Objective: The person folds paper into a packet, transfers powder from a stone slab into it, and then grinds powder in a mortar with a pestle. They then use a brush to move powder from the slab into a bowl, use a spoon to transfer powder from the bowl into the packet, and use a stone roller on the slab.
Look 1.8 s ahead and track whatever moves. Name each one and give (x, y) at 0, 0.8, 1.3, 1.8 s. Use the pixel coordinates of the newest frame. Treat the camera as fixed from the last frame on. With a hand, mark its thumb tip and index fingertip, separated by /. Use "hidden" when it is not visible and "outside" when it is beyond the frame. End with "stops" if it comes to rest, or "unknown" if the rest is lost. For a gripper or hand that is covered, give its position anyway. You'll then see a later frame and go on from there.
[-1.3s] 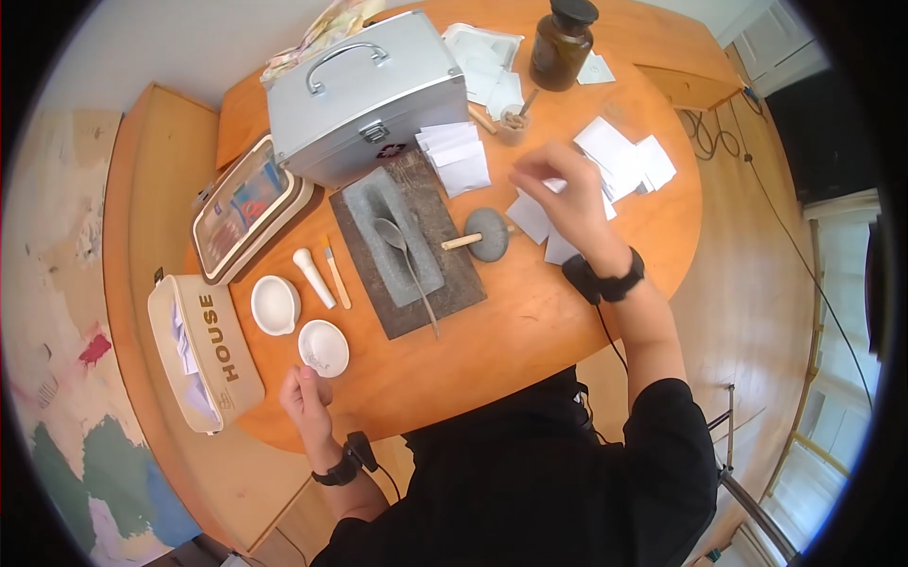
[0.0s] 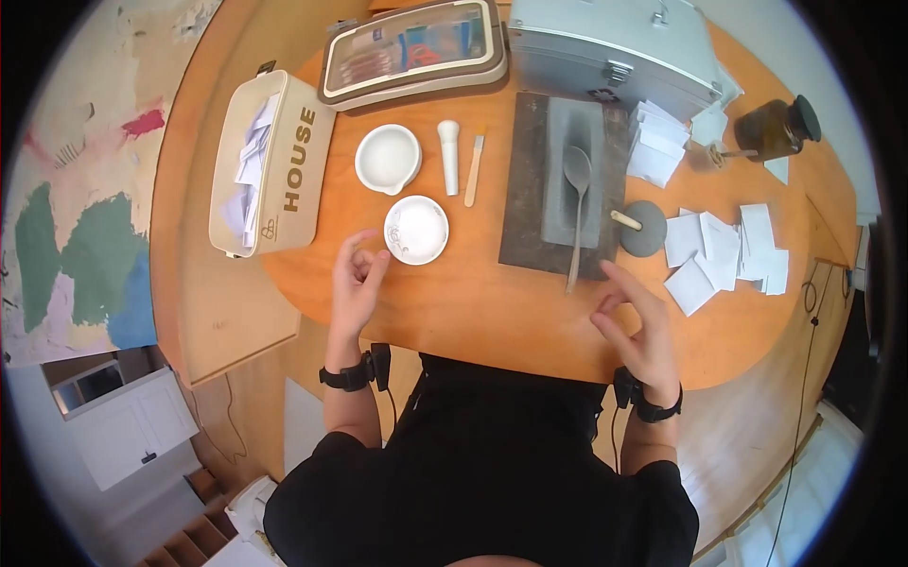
metal spoon: (579, 206) (543, 184) (442, 167) (430, 176)
left hand: (388, 255)/(379, 233) (358, 256)/(354, 232) (330, 216)/(325, 199) (363, 170)/(362, 150)
right hand: (600, 316)/(600, 272) (529, 278)/(516, 259) (423, 222)/(424, 212) (415, 243)/(421, 213)

